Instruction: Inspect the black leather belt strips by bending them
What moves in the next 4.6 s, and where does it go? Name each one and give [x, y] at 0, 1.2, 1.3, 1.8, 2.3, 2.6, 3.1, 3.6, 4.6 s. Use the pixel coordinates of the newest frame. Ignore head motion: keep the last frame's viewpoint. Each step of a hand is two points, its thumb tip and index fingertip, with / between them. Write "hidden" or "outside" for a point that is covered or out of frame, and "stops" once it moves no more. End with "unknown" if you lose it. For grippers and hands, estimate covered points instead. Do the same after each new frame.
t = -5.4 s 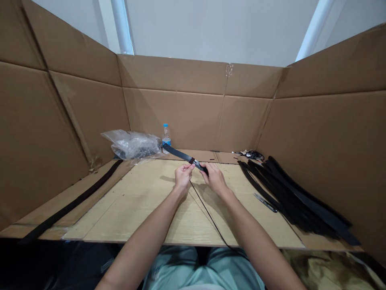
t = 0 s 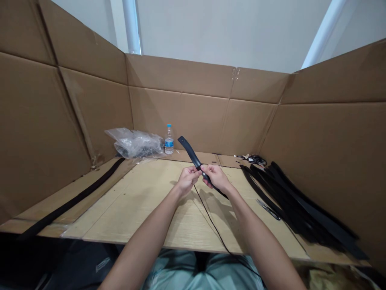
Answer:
left hand: [204, 172]/[199, 173] [198, 167]/[191, 170] [199, 168]/[193, 168] [199, 169]/[193, 169] [200, 169]/[190, 172] [202, 169]/[193, 172] [201, 169]/[196, 170] [201, 169]/[192, 171] [203, 172]/[198, 169]
right hand: [201, 166]/[205, 175] [200, 173]/[197, 176] [200, 172]/[195, 169] [202, 174]/[195, 165] [204, 174]/[202, 164] [204, 173]/[203, 169] [204, 175]/[200, 173] [205, 175]/[200, 173] [209, 173]/[204, 174]

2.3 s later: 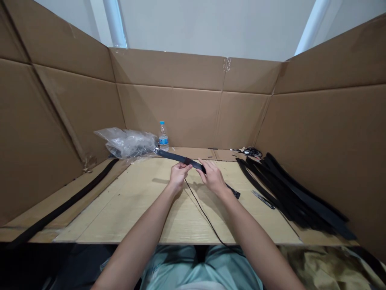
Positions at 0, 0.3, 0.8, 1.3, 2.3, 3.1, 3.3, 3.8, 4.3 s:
black leather belt strip: [197, 166] [196, 165] [196, 164] [197, 165] [197, 165] [194, 164] [192, 165] [186, 163] [187, 164]
left hand: [194, 165]/[185, 168] [195, 164]/[187, 168] [194, 165]/[190, 166] [194, 165]/[186, 167] [197, 167]/[192, 165] [194, 163]/[187, 170] [192, 163]/[185, 169] [185, 162]/[178, 168] [185, 162]/[177, 168]
right hand: [198, 170]/[196, 159] [198, 169]/[197, 165] [198, 170]/[195, 169] [200, 171]/[195, 169] [204, 168]/[198, 169] [199, 168]/[195, 165] [198, 171]/[193, 167] [215, 140]/[214, 142] [209, 173]/[211, 179]

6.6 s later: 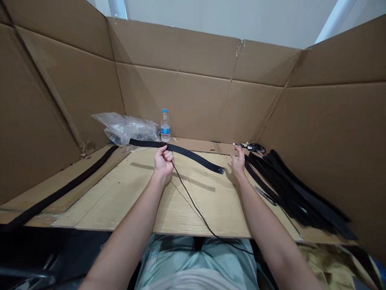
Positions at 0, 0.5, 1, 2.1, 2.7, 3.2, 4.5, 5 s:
black leather belt strip: [176, 149] [185, 154] [199, 157] stops
thin dark cord: [198, 211] [201, 211] [211, 206] [208, 208] stops
left hand: [166, 147]/[160, 156] [181, 152]/[172, 156] [196, 154]/[187, 158] [198, 158]/[188, 158] [198, 157]/[191, 154] [198, 156]/[187, 158] [199, 157]/[188, 159] [199, 157]/[192, 154]
right hand: [228, 153]/[231, 145] [212, 160]/[209, 159] [206, 160]/[207, 172] [202, 169]/[210, 170] [202, 164]/[201, 165] [201, 164]/[210, 165] [202, 166]/[210, 168] [202, 164]/[202, 162]

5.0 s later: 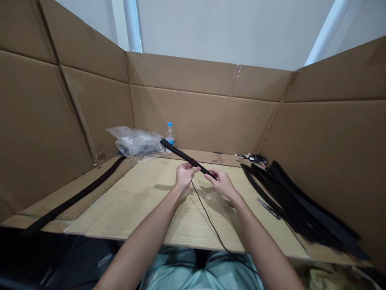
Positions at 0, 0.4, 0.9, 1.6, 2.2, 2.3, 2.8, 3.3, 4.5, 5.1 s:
left hand: [202, 168]/[195, 166] [201, 167]/[193, 169] [200, 167]/[195, 169] [200, 167]/[195, 168] [201, 170]/[198, 172] [201, 169]/[197, 172] [200, 167]/[194, 171] [202, 172]/[199, 170] [200, 168]/[193, 171] [202, 173]/[200, 173]
right hand: [204, 175]/[204, 174] [203, 178]/[212, 176] [196, 160]/[198, 167] [198, 169]/[198, 167] [198, 173]/[205, 173] [201, 167]/[204, 173] [201, 169]/[203, 173] [198, 177]/[198, 172] [202, 168]/[204, 173] [198, 179]/[209, 175]

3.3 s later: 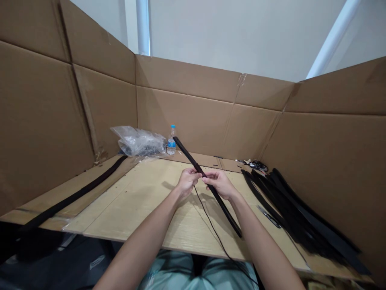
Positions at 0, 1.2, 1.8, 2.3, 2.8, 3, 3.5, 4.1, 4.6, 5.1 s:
right hand: [201, 180]/[200, 176] [206, 172]/[207, 177] [201, 183]/[212, 179] [206, 169]/[209, 179] [202, 177]/[203, 171] [202, 179]/[205, 177] [207, 168]/[208, 178] [206, 172]/[207, 175] [205, 180]/[212, 179] [205, 171]/[209, 177]

